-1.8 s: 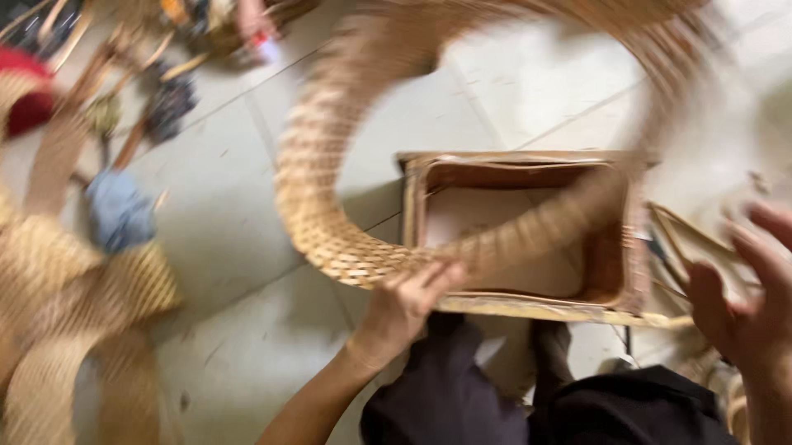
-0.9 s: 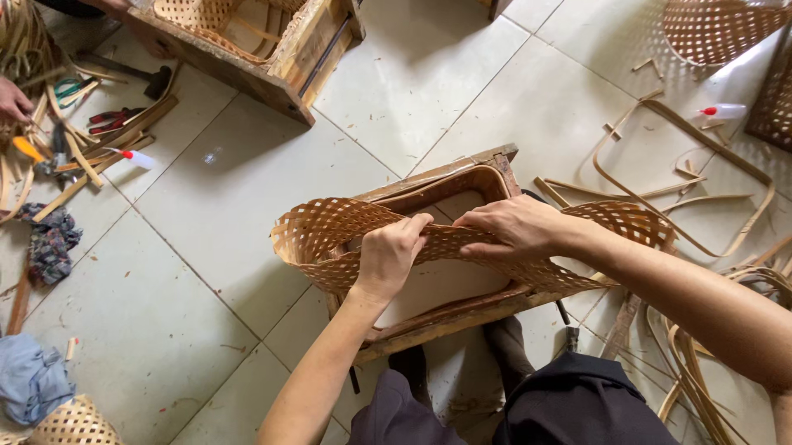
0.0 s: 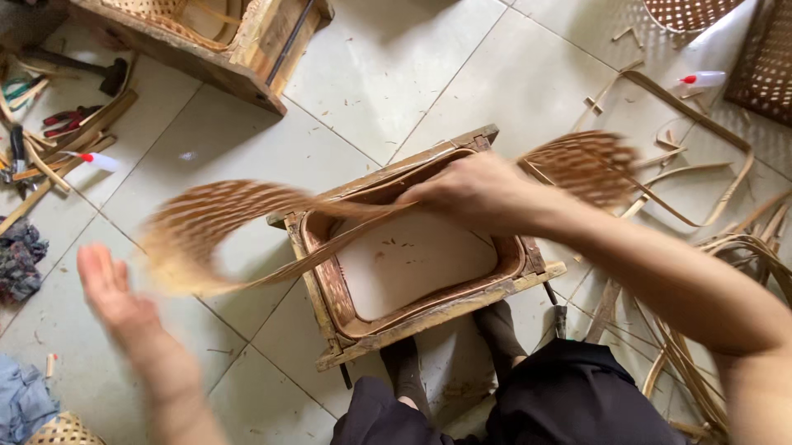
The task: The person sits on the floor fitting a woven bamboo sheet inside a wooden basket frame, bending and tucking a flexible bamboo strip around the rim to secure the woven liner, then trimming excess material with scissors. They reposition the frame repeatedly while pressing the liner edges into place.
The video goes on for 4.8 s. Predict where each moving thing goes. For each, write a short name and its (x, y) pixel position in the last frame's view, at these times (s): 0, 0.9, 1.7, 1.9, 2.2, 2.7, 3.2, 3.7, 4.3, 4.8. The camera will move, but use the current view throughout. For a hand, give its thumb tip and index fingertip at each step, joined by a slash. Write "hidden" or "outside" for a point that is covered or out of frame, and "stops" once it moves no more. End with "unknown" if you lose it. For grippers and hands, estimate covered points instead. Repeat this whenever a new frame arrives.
woven bamboo sheet loop: (377, 213) (410, 237) (391, 256) (394, 257) (389, 263) (389, 252) (417, 227) (418, 236) (418, 256) (426, 259)
left hand: (113, 305)/(124, 249) (324, 298)/(309, 268) (336, 248)/(323, 261) (340, 250)/(323, 262) (345, 246)/(320, 256) (382, 247)/(382, 232) (391, 252)/(391, 243) (399, 247)/(397, 242) (336, 224)/(318, 193) (326, 232)/(299, 202)
right hand: (424, 207)/(403, 206) (445, 228)/(426, 224) (410, 239)/(411, 235) (412, 238)/(418, 236) (408, 245)/(407, 236) (407, 245)/(410, 240) (507, 226)/(498, 188) (496, 230)/(488, 200) (474, 206)/(465, 185) (443, 191)/(424, 178)

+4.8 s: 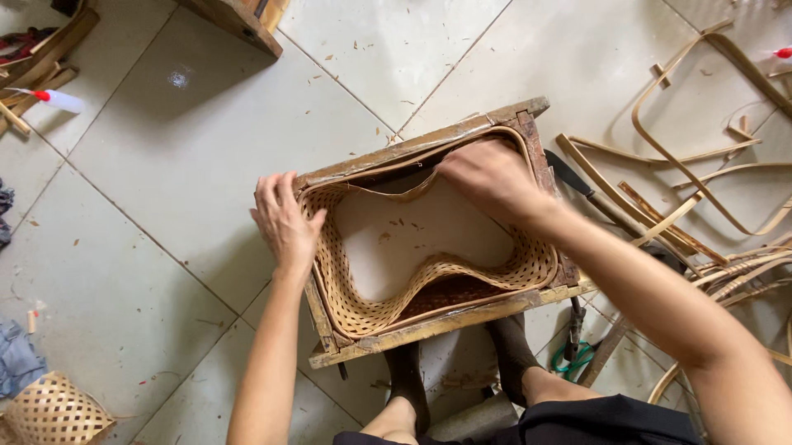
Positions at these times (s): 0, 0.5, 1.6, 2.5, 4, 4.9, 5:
left hand: (321, 211)/(291, 176) (314, 210)/(293, 180) (323, 217)/(311, 216) (339, 211)/(321, 174) (427, 231)/(420, 206) (409, 192)/(401, 199) (408, 194)/(400, 201)
right hand: (462, 177)/(440, 161) (408, 203)/(400, 196) (420, 216)/(404, 202) (422, 180)/(402, 170) (499, 154)/(499, 109) (514, 153)/(523, 90) (528, 138)/(519, 89)

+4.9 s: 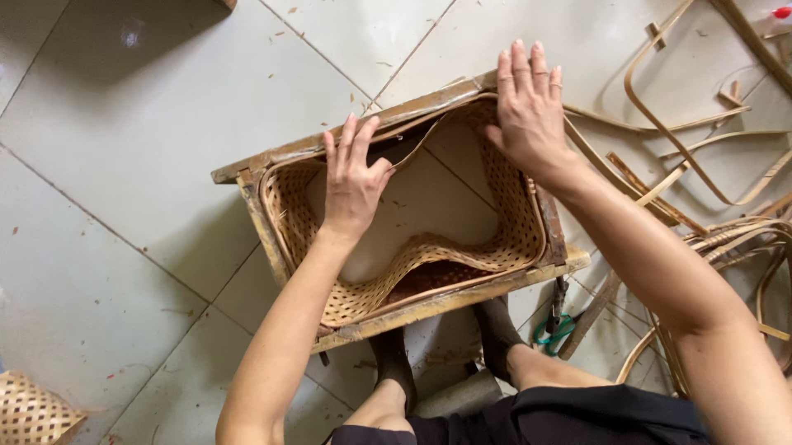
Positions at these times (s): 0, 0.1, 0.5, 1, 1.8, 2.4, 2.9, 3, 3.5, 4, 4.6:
woven bamboo sheet loop: (423, 250) (425, 249) (446, 257) (368, 294) (369, 291) (412, 264) (438, 253) (439, 252) (437, 256) (415, 254) (415, 252)
left hand: (389, 167)/(380, 175) (387, 169)/(379, 178) (445, 277)/(423, 222) (447, 314)/(441, 266) (455, 307)/(436, 278) (412, 156)/(377, 104) (415, 270)/(430, 255) (414, 266)/(427, 252) (426, 230)/(412, 179) (410, 149)/(382, 110) (407, 147)/(382, 115)
right hand: (500, 122)/(511, 52) (515, 107)/(506, 51) (475, 173)/(457, 137) (424, 258)/(412, 259) (424, 280)/(410, 270) (384, 186)/(383, 180) (509, 289)/(504, 227) (527, 297)/(508, 230) (532, 285)/(542, 273) (396, 177)/(384, 161) (363, 346)/(351, 319)

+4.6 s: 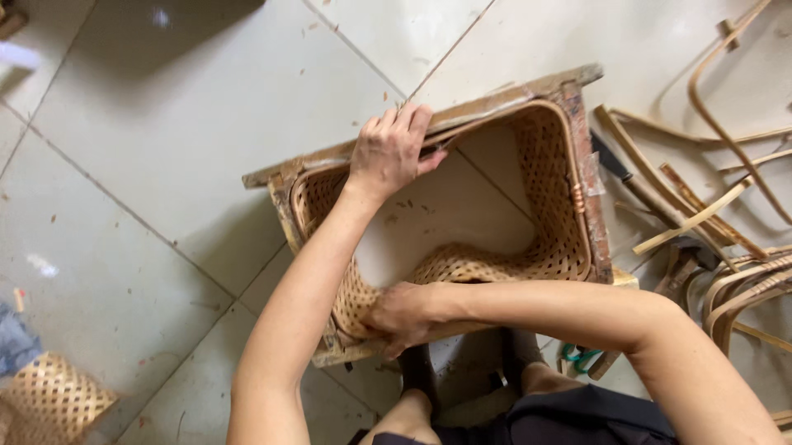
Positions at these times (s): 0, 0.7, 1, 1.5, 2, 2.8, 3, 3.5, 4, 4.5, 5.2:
woven bamboo sheet loop: (445, 265) (447, 263) (449, 262) (449, 266) (449, 266) (445, 267) (445, 268) (391, 306) (395, 304) (416, 297) (423, 294)
left hand: (443, 152)/(417, 117) (419, 142)/(411, 111) (430, 158)/(410, 118) (420, 133)/(407, 124) (430, 148)/(405, 123) (403, 126)/(403, 121) (410, 134)/(403, 121) (465, 341)/(466, 286) (461, 333)/(471, 300) (458, 335)/(469, 305) (454, 344)/(463, 309)
right hand: (387, 359)/(375, 328) (444, 151)/(436, 133) (435, 144)/(437, 126) (428, 142)/(439, 141) (408, 187)/(391, 181) (409, 189)/(412, 192) (396, 180)/(392, 179) (438, 277)/(425, 280) (441, 298)/(425, 291) (429, 276)/(418, 262) (446, 296)/(443, 287)

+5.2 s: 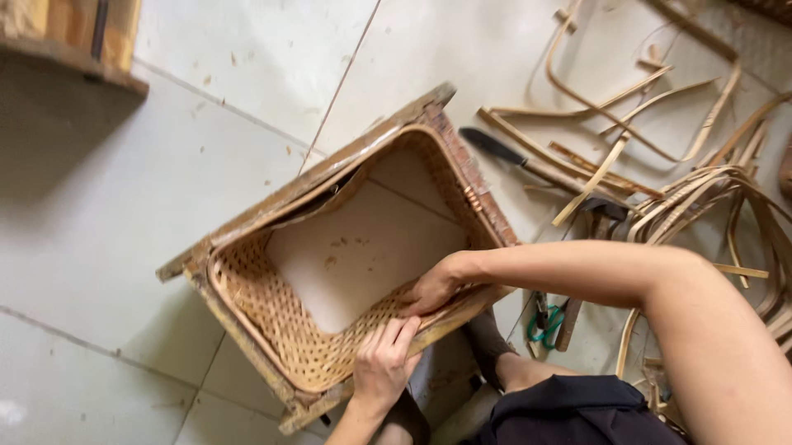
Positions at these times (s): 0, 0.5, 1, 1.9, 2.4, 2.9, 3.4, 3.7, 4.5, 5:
woven bamboo sheet loop: (377, 315) (413, 290) (380, 320) stops
bent bamboo rim strip: (693, 27) (672, 20) (497, 187) (316, 205) (327, 172) (354, 172) (350, 180) (356, 198) (374, 300) (370, 298)
left hand: (418, 353)/(414, 318) (429, 345)/(410, 308) (483, 287)/(454, 218) (432, 288)/(434, 273) (413, 289)/(413, 279) (405, 265)/(406, 261) (328, 215)/(322, 197) (332, 212)/(337, 205) (338, 309)/(330, 303) (338, 305)/(336, 303)
right hand: (400, 310)/(399, 301) (561, 99)/(566, 85) (672, 151)/(658, 140) (380, 170)/(375, 165) (389, 129)/(398, 120) (437, 133)/(420, 129) (465, 186)/(455, 164) (461, 198)/(446, 172) (405, 282)/(407, 280) (393, 272)/(388, 273)

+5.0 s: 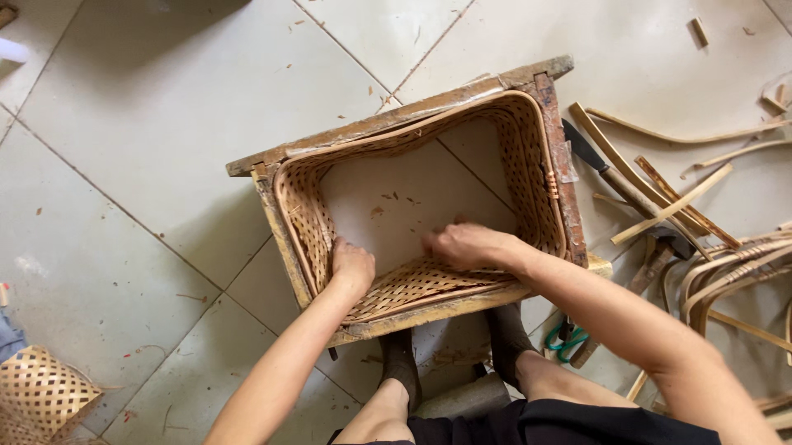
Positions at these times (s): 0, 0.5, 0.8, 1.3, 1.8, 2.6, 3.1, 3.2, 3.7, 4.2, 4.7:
bent bamboo rim strip: (402, 266) (466, 265) (465, 257) (464, 252) (451, 253) (446, 258) (418, 281) (420, 278) (420, 268) stops
left hand: (365, 264)/(362, 262) (433, 269)/(436, 266) (431, 261)/(432, 256) (433, 254)/(440, 246) (393, 181)/(394, 153) (389, 152)/(393, 161) (362, 287)/(357, 272) (364, 292)/(359, 277) (391, 157)/(384, 132) (377, 139)/(380, 129) (425, 312)/(421, 297)
right hand: (433, 247)/(426, 247) (515, 242)/(526, 242) (520, 247)/(531, 247) (520, 250)/(529, 247) (531, 172)/(523, 141) (499, 220)/(505, 212) (446, 262)/(452, 266) (448, 262)/(453, 268) (430, 226)/(425, 223) (437, 132)/(402, 102) (446, 313)/(437, 297)

